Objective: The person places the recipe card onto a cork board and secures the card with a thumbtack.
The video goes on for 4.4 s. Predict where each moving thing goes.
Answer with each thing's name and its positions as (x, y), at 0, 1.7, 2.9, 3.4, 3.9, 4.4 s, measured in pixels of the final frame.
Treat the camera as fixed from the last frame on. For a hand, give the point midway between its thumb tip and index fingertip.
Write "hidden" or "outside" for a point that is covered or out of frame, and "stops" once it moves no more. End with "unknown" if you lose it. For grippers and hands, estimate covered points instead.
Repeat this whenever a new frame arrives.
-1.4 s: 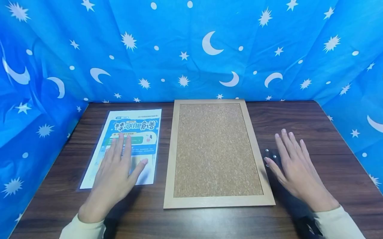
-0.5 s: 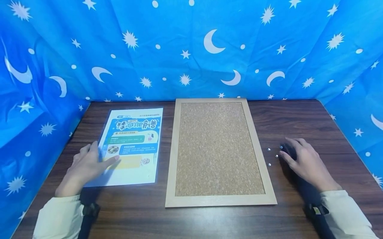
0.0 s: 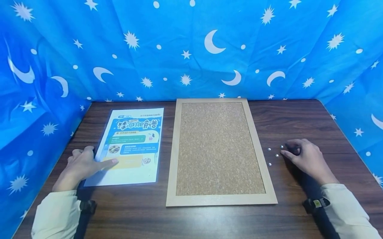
laminated recipe card: (127, 145) (124, 138) (165, 127) (187, 133) (201, 137) (210, 140)
silver thumbtack: (282, 147) (282, 146) (284, 137) (276, 130) (265, 124) (256, 118)
left hand: (97, 154) (86, 147) (125, 133) (149, 138) (164, 141) (174, 146)
right hand: (274, 147) (271, 147) (273, 137) (266, 130) (255, 124) (248, 121)

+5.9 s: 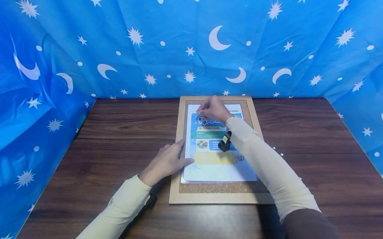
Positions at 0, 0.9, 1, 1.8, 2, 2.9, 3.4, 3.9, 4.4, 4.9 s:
right hand: (190, 113) (184, 110) (184, 110) (185, 111) (186, 110) (187, 110) (189, 109) (189, 110) (187, 110) (191, 105)

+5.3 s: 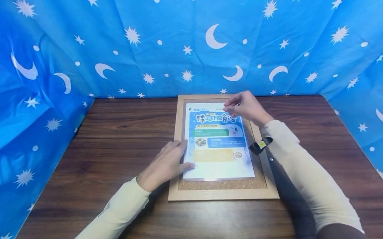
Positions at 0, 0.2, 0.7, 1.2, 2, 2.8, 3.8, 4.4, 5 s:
silver thumbtack: (270, 145) (270, 145) (270, 145) (271, 143) (268, 136) (255, 130) (242, 123) (240, 116) (237, 111)
left hand: (182, 152) (184, 154) (186, 158) stops
right hand: (215, 108) (229, 113) (257, 131) (261, 144) (259, 137) (247, 131) (233, 125) (230, 118) (228, 111)

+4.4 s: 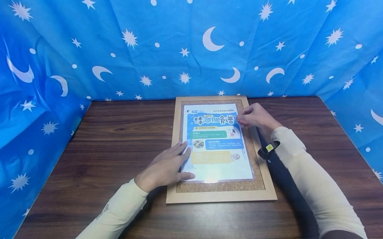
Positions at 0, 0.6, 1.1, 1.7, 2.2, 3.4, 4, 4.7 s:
silver thumbtack: (237, 118) (235, 113) (232, 109) stops
right hand: (228, 119) (226, 113) (224, 109) stops

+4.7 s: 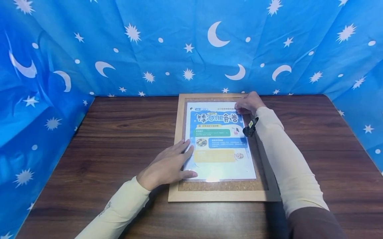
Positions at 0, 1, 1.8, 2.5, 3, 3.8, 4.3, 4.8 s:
silver thumbtack: hidden (282, 153) (281, 151) (276, 147) (249, 144) (215, 155) (204, 162) (199, 164)
right hand: (227, 106) (250, 121) (269, 149) (265, 146) (240, 145) (208, 154) (198, 162) (192, 163)

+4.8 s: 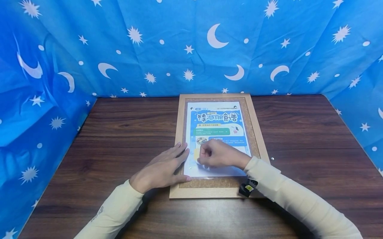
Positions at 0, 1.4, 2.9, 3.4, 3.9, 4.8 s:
silver thumbtack: (199, 161) (190, 167) stops
right hand: (193, 161) (183, 166) (185, 165) (185, 165) (185, 165) (199, 167)

